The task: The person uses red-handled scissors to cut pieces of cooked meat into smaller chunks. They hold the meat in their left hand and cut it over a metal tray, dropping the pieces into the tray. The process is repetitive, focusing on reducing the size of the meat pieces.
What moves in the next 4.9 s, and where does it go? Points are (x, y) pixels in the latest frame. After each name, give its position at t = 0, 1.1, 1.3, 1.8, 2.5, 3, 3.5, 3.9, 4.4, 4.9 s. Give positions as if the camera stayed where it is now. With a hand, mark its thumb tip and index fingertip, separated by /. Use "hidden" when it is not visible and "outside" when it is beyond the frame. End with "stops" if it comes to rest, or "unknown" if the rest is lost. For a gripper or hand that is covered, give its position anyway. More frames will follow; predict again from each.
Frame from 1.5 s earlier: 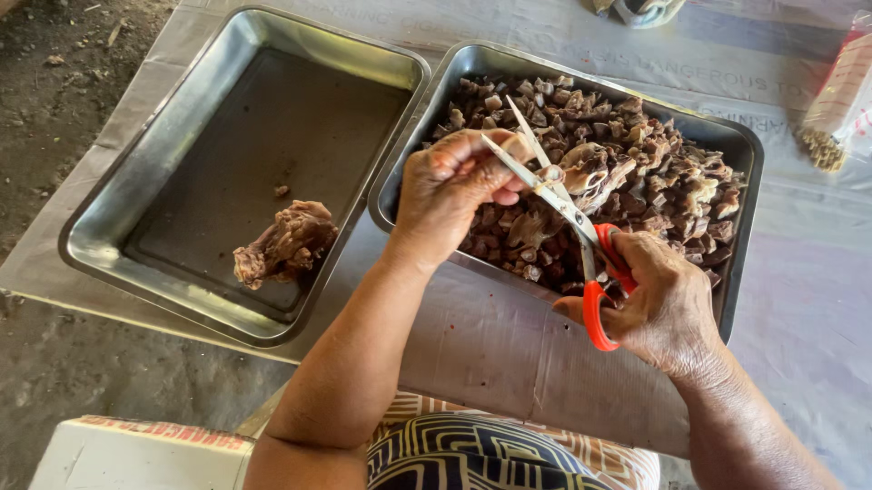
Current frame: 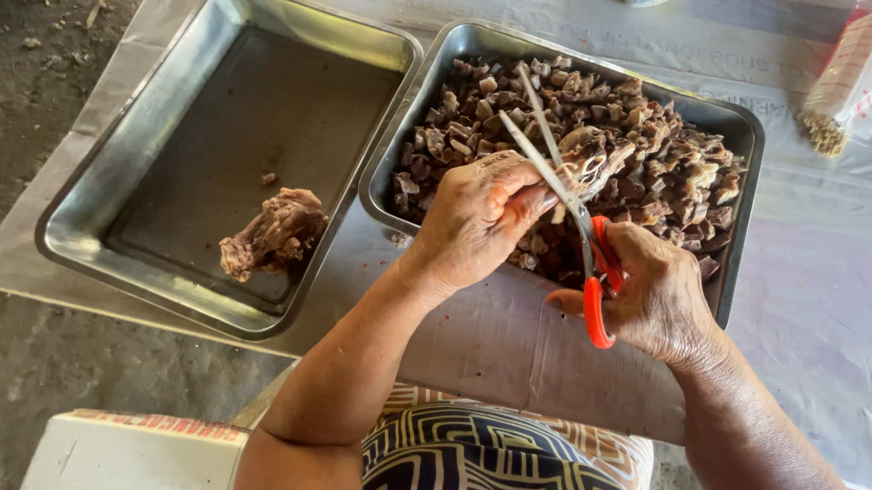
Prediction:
red-handled scissors: (579, 215) (579, 218) (581, 219) (574, 225) (621, 198) (578, 218) (571, 224) (578, 223) (572, 226) (594, 213)
small pale piece of meat: (552, 184) (533, 146) (552, 164) (544, 156) (520, 147) (536, 151) (542, 155) (561, 174) (554, 176) (525, 149)
left hand: (549, 195)/(559, 181) (516, 161)/(518, 149) (537, 182)/(539, 162) (527, 176)/(534, 157) (509, 158)/(519, 134) (528, 171)/(520, 153) (529, 171)/(524, 152) (554, 195)/(555, 178) (549, 187)/(547, 183) (522, 160)/(528, 140)
right hand: (557, 303)/(600, 255) (553, 305)/(598, 245) (550, 311)/(604, 263) (548, 308)/(595, 268) (577, 269)/(601, 238) (549, 305)/(594, 243) (560, 297)/(585, 269) (547, 307)/(598, 267) (544, 318)/(589, 265) (567, 283)/(596, 256)

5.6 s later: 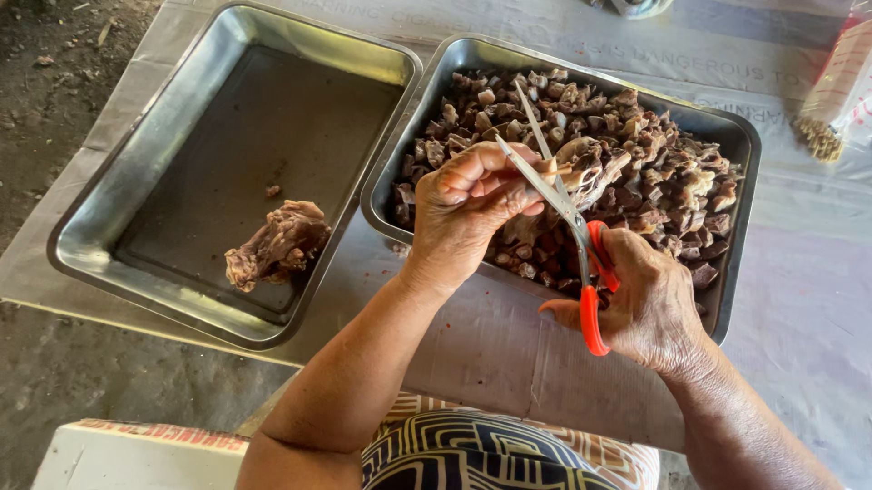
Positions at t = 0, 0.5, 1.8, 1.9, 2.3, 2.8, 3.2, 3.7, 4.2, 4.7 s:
red-handled scissors: (576, 223) (570, 231) (569, 223) (569, 220) (573, 220) (728, 191) (795, 167) (823, 284) (831, 292) (861, 310)
metal tray of chopped meat: (567, 182) (567, 182) (567, 182) (567, 182) (567, 182) (567, 182) (567, 182) (567, 182) (567, 182) (568, 154)
left hand: (530, 187)/(529, 162) (515, 168)/(516, 156) (528, 178)/(529, 165) (530, 175)/(529, 163) (544, 195)/(543, 182) (441, 129)/(447, 91) (410, 232)/(400, 239) (441, 231)/(443, 225) (434, 160)/(454, 137) (528, 219)/(530, 222)
right hand: (548, 314)/(597, 256) (564, 303)/(591, 273) (563, 288)/(587, 269) (561, 287)/(585, 265) (554, 308)/(594, 271) (634, 236)/(678, 209) (728, 175)/(765, 179) (748, 281)/(785, 282) (722, 313)/(766, 300) (754, 321)/(777, 311)

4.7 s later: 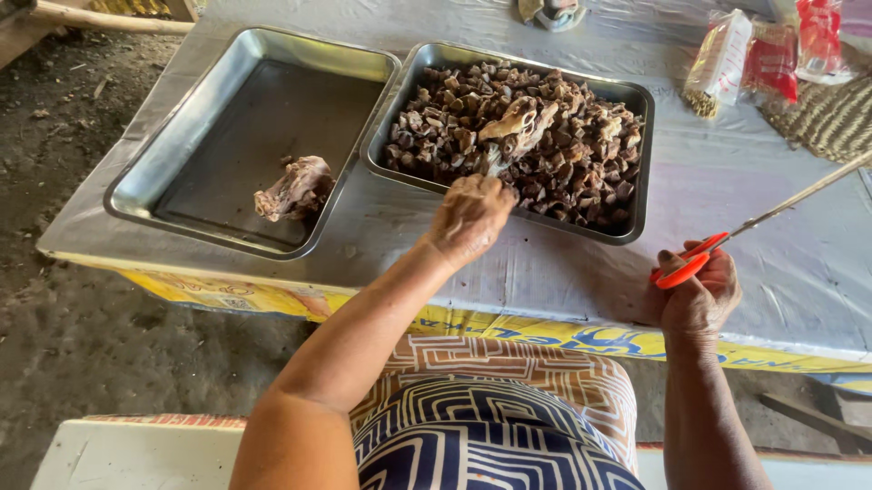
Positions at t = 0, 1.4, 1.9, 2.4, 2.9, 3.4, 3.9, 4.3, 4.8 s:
red-handled scissors: (740, 230) (689, 278) (595, 298) (546, 282) (538, 277) (542, 283) (538, 287) (530, 284) (562, 275)
metal tray of chopped meat: (512, 139) (502, 201) stops
tube-shaped strip of meat: hidden (483, 137) (462, 172) (492, 222) (464, 212) (471, 226) (471, 224) (477, 230) (450, 204)
left hand: (489, 199)/(491, 202) (473, 166)/(476, 163) (450, 184)/(463, 167) (478, 229)/(499, 216) (462, 221)/(477, 213) (465, 235)/(483, 231) (464, 230)/(461, 233) (469, 241)/(474, 237) (444, 214)/(453, 197)
right hand: (671, 254)/(687, 245) (637, 339)/(665, 312) (570, 366)/(611, 318) (530, 349)/(576, 295) (532, 346)/(556, 311) (532, 352)/(575, 306) (549, 336)/(579, 341) (522, 356)/(563, 336) (540, 341)/(560, 303)

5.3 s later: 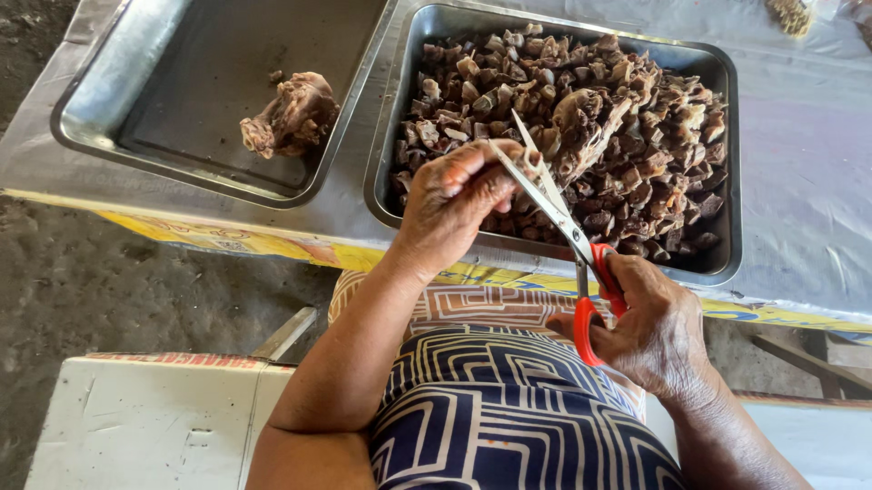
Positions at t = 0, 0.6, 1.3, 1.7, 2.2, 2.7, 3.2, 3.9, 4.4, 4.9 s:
red-handled scissors: (576, 238) (568, 240) (576, 236) (573, 241) (569, 248) (567, 253) (584, 243) (561, 252) (552, 257) (571, 253)
tube-shaped strip of meat: (525, 162) (535, 167) (493, 134) (528, 154) (536, 165) (527, 178) (496, 148) (537, 183) (529, 177) (504, 149)
left hand: (513, 176)/(528, 158) (524, 175)/(536, 163) (493, 145)/(505, 129) (515, 168)/(531, 150) (520, 172)/(537, 152) (522, 173)/(530, 163) (492, 157)/(499, 139) (528, 193)/(541, 181) (520, 187)/(527, 179) (498, 166)/(501, 142)
right hand: (553, 323)/(605, 279) (551, 320)/(586, 288) (554, 320)/(595, 277) (548, 328)/(595, 277) (552, 322)/(574, 278) (550, 323)/(577, 306) (559, 327)/(579, 304) (537, 338)/(576, 292) (538, 331)/(561, 313) (552, 333)/(576, 300)

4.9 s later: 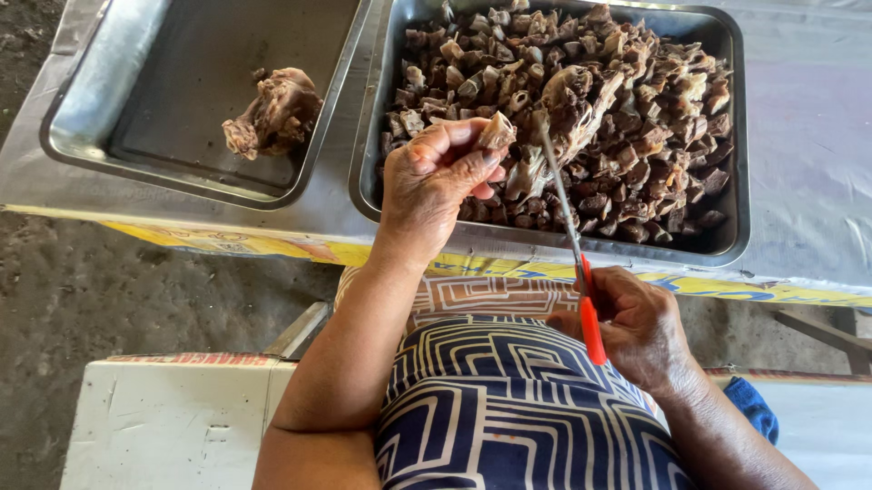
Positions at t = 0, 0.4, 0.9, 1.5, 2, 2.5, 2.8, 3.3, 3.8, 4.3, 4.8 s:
red-handled scissors: (574, 238) (565, 243) (559, 243) (556, 244) (559, 243) (557, 242) (563, 238) (561, 233) (568, 233) (567, 235) (559, 236)
tube-shaped strip of meat: (496, 133) (530, 159) (523, 159) (508, 157) (515, 147) (524, 154) (532, 148) (532, 150) (522, 134) (540, 154) (530, 172)
left hand: (491, 152)/(494, 126) (516, 174)/(527, 146) (513, 171)/(521, 149) (502, 156)/(508, 138) (500, 155)/(509, 140) (513, 166)/(521, 145) (512, 167)/(520, 143) (514, 159)/(523, 138) (511, 146)/(520, 132) (530, 160)/(536, 155) (531, 172)/(536, 166)
right hand: (556, 321)/(580, 286) (542, 329)/(585, 289) (553, 310)/(578, 300) (546, 325)/(568, 301) (541, 327)/(576, 293) (546, 316)/(570, 296) (543, 314)/(580, 298) (547, 306)/(576, 293) (547, 315)/(580, 286) (550, 304)/(576, 280) (543, 307)/(571, 292)

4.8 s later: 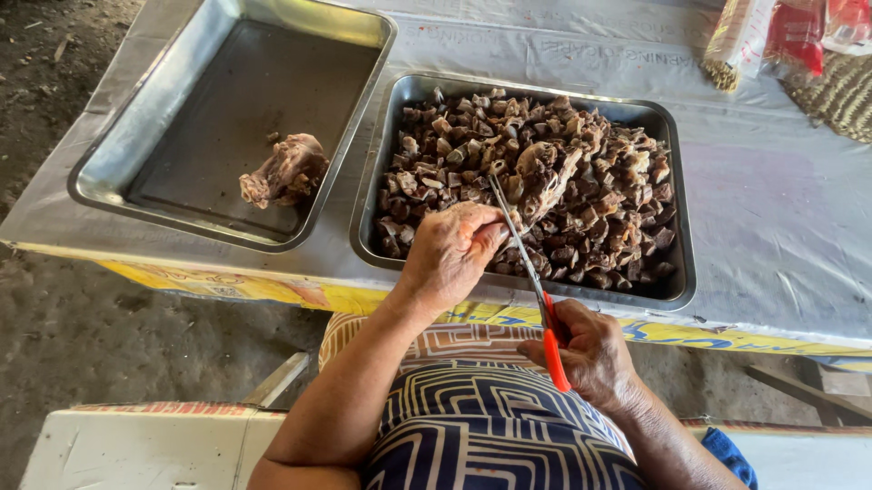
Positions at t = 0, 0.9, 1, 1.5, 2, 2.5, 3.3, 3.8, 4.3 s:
tube-shaped strip of meat: (504, 225) (475, 198) (475, 202) (492, 211) (509, 224) (507, 215) (488, 206) (512, 226) (517, 232)
left hand: (505, 224)/(509, 219) (467, 209)/(472, 183) (467, 209)/(469, 186) (474, 221)/(477, 202) (500, 234)/(501, 217) (496, 222)/(499, 210) (478, 216)/(479, 197) (504, 234)/(507, 222) (507, 235)/(509, 228)
right hand: (521, 347)/(547, 333) (523, 357)/(540, 332) (528, 357)/(543, 339) (516, 367)/(551, 315) (514, 363)/(545, 316) (511, 357)/(541, 337) (521, 365)/(551, 323) (515, 358)/(549, 333) (509, 365)/(542, 335)

